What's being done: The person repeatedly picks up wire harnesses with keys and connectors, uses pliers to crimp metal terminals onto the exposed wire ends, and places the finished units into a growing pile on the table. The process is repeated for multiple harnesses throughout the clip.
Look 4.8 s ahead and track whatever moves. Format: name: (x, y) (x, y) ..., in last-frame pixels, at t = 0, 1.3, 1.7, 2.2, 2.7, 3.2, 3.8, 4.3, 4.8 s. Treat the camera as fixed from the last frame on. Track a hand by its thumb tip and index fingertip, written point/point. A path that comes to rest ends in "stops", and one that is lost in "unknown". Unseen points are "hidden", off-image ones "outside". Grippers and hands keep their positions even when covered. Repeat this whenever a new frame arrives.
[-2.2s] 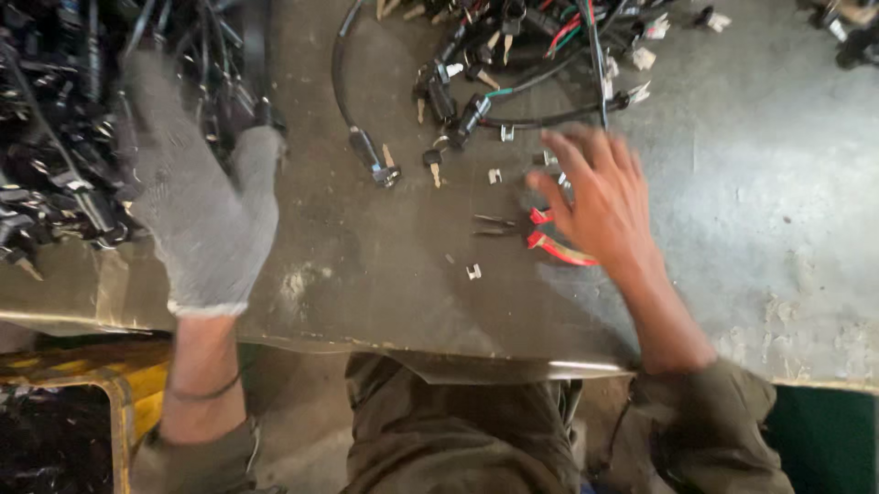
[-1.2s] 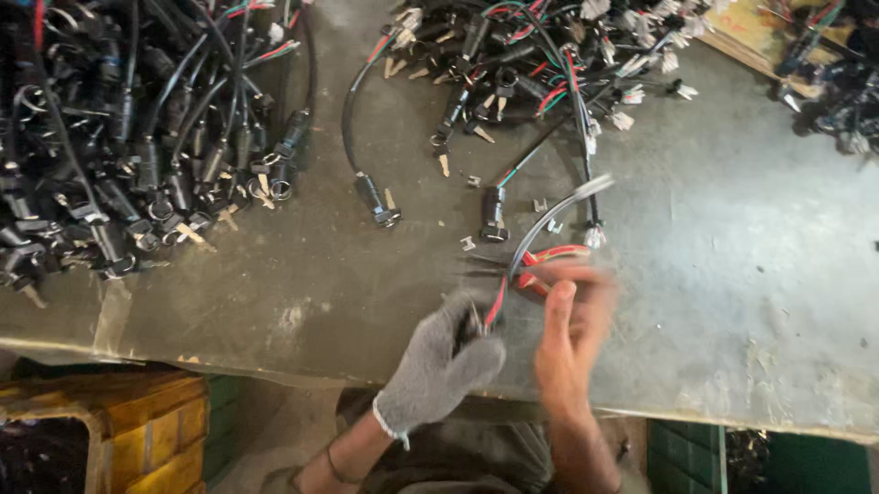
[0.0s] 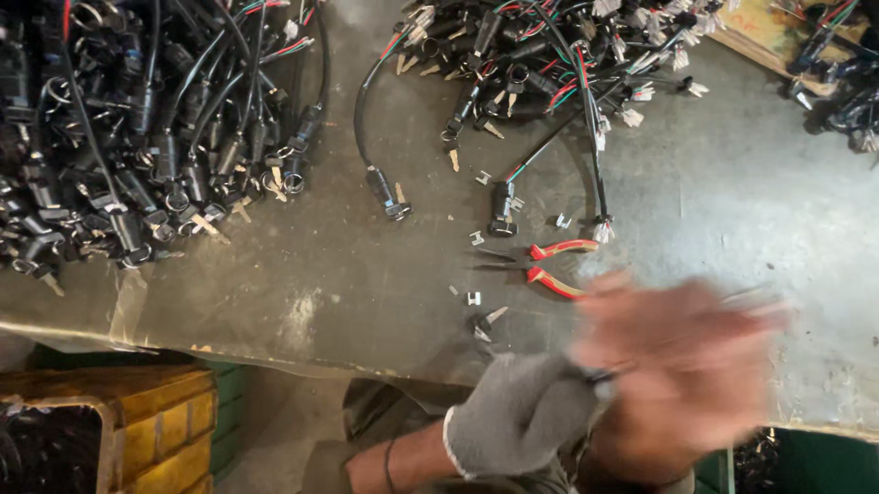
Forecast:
red and yellow pliers: (537, 265) (537, 265) (537, 265) (537, 265) (537, 265) (568, 268) (518, 327) (518, 335) (508, 338)
black key switch wire harness: (618, 368) (407, 285) (443, 256) (416, 318) (469, 213) (527, 233) (559, 267) (562, 259) (573, 257)
left hand: (579, 401)/(583, 397) (495, 329)/(487, 280) (500, 326)/(498, 289) (496, 369)/(512, 337) (494, 323)/(500, 279) (470, 319)/(492, 300) (479, 344)/(494, 288) (488, 352)/(475, 291) (474, 341)/(473, 278)
right hand: (710, 304)/(668, 288) (510, 333)/(502, 297) (507, 320)/(494, 317) (513, 357)/(498, 356) (513, 311)/(511, 293) (543, 288)/(550, 266) (490, 324)/(522, 315) (503, 335)/(518, 319) (484, 350)/(500, 320)

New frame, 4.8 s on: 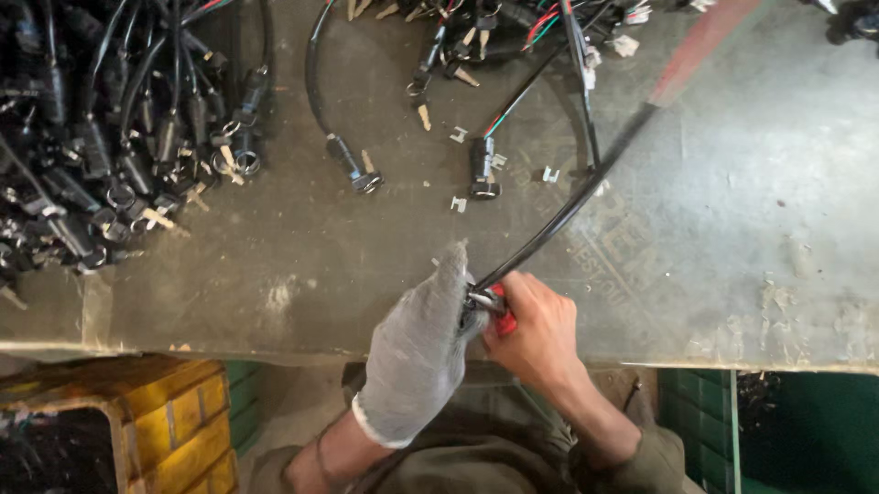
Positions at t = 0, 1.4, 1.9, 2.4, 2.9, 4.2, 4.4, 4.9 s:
red and yellow pliers: (501, 307) (505, 267) (542, 247) (607, 228) stops
black key switch wire harness: (563, 217) (433, 243) hidden hidden hidden hidden hidden hidden
black key switch wire harness: (515, 103) (515, 103) (511, 105) (543, 228) (463, 281) (489, 224) (441, 225) (406, 265)
left hand: (465, 314)/(456, 251) (443, 287)/(412, 225) (514, 159)/(477, 130) (516, 319)/(518, 284) (434, 268)/(439, 239) (465, 246)/(492, 244) (479, 255)/(479, 227) (500, 291)/(487, 234)
right hand: (479, 318)/(492, 287) (491, 280)/(514, 255) (510, 263)/(551, 222) (553, 236)/(524, 238) (501, 303)/(499, 286) (588, 205)/(552, 172) (501, 278)/(516, 242) (518, 284)/(503, 252)

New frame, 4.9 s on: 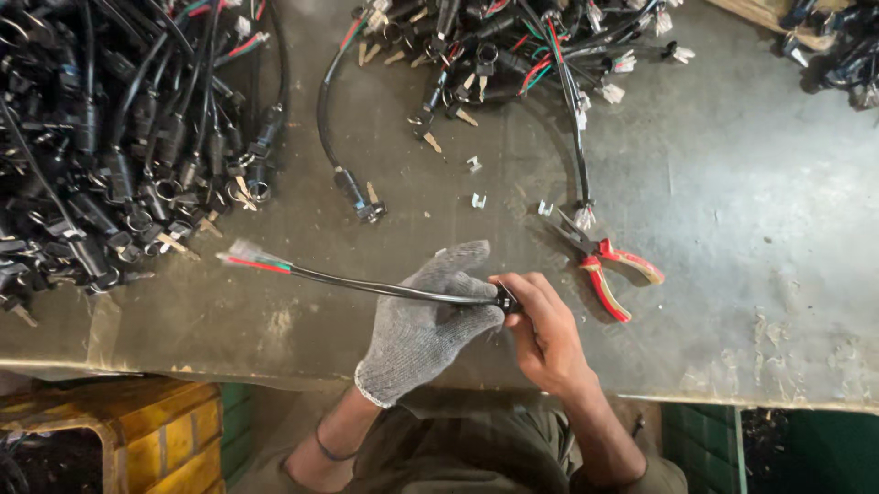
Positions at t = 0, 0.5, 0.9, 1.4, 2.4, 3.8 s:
red and yellow pliers: (600, 258) (600, 258) (600, 258) (600, 258) (523, 309) (522, 326)
black key switch wire harness: (405, 291) (422, 253) (411, 279) (460, 204) (565, 237) (566, 242)
left hand: (497, 318)/(485, 263) (485, 303)/(484, 284) (487, 344)/(502, 314) (491, 310)/(493, 259) (475, 317)/(488, 273) (489, 348)/(494, 277)
right hand: (515, 313)/(501, 281) (507, 302)/(494, 301) (487, 331)/(471, 333) (502, 297)/(505, 275) (500, 307)/(518, 294) (499, 321)/(507, 303)

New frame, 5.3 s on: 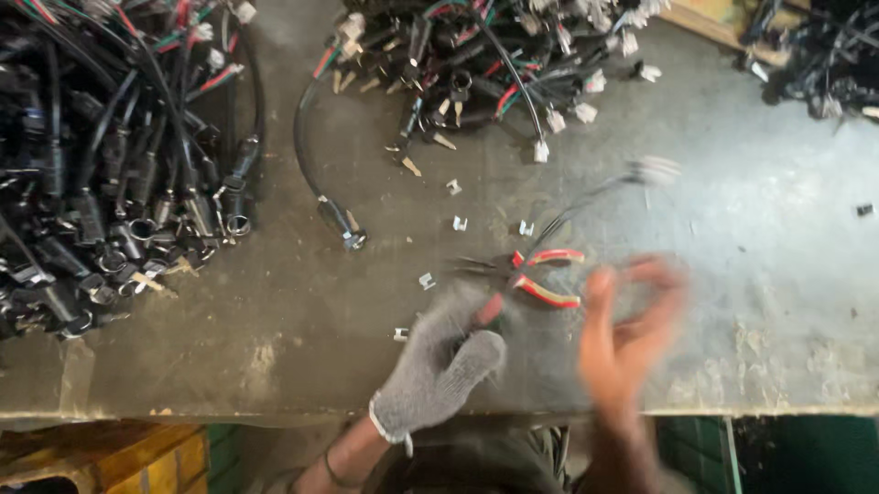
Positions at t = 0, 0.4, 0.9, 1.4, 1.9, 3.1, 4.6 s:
black key switch wire harness: (538, 247) (408, 379) (428, 315) (592, 367) (404, 299) (398, 314) (412, 214)
left hand: (503, 362)/(500, 323) (471, 319)/(487, 301) (446, 313)/(471, 303) (530, 397)/(531, 378) (453, 309)/(441, 282) (483, 336)/(468, 297) (436, 304)/(444, 271)
right hand: (605, 272)/(631, 267) (445, 394)/(442, 364) (495, 322)/(516, 324) (790, 343)/(729, 370) (488, 328)/(484, 302) (507, 348)/(492, 313) (496, 316)/(531, 250)

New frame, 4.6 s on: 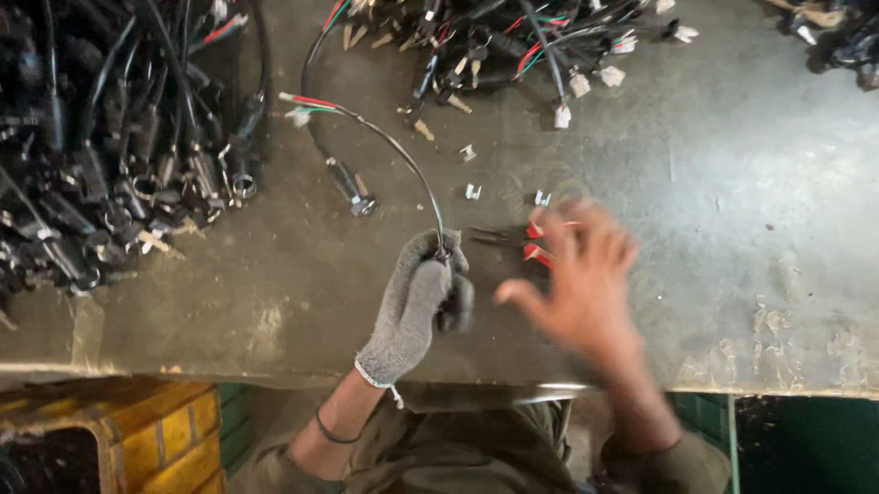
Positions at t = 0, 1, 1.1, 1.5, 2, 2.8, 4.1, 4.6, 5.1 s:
red and yellow pliers: (536, 242) (513, 307) (509, 303) (509, 317) (507, 316) (522, 255) (536, 246) (542, 243) (549, 240)
black key switch wire harness: (422, 181) (538, 247) (523, 240) (522, 227) (559, 226) hidden hidden hidden hidden
black key switch wire harness: hidden hidden hidden hidden hidden hidden (485, 43) (553, 224) (449, 310)
left hand: (443, 274)/(453, 242) (472, 361)/(473, 276) (486, 358)/(472, 274) (477, 336)/(460, 278) (460, 326)/(461, 273) (397, 251)/(376, 221) (461, 39)/(442, 45) (482, 265)/(493, 255) (355, 278)/(416, 285)
right hand: (504, 289)/(544, 222) (477, 312)/(511, 295) (487, 309)/(498, 284) (502, 320)/(502, 288) (492, 320)/(511, 300) (487, 280)/(525, 231) (510, 249)/(537, 224) (573, 221)/(532, 219) (457, 327)/(475, 330)

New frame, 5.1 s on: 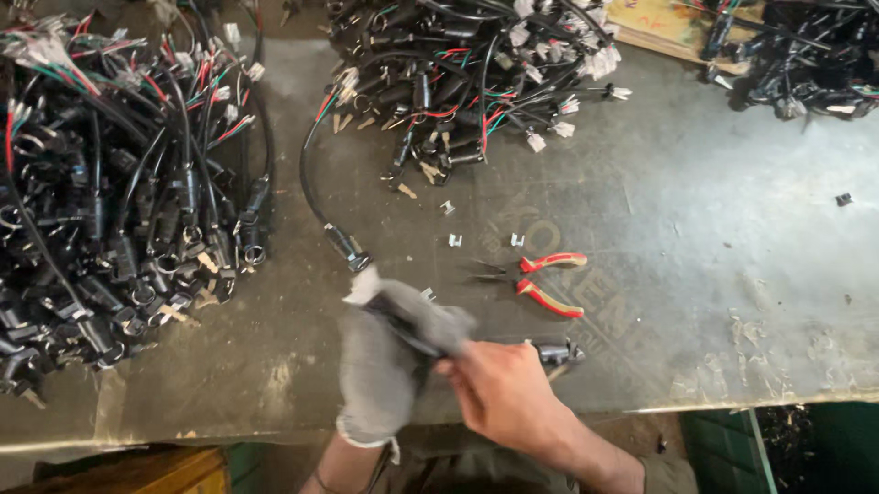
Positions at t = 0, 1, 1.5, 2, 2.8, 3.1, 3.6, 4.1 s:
red and yellow pliers: (530, 277) (530, 277) (530, 277) (530, 277) (530, 277) (530, 277) (530, 277) (544, 325)
black key switch wire harness: (446, 350) (428, 257) (392, 340) (389, 328) (407, 275) (401, 357) (413, 241) (530, 243)
left hand: (356, 325)/(412, 327) (445, 322)/(455, 297) (457, 341)/(452, 319) (479, 341)/(448, 278) (482, 349)/(489, 307) (484, 401)/(490, 378) (428, 309)/(434, 283) (459, 340)/(480, 319)
right hand: (458, 369)/(475, 370) (460, 329)/(473, 265) (487, 330)/(478, 296) (492, 344)/(486, 307) (490, 335)/(479, 334) (496, 387)/(459, 354) (459, 364)/(488, 290) (512, 326)/(519, 295)

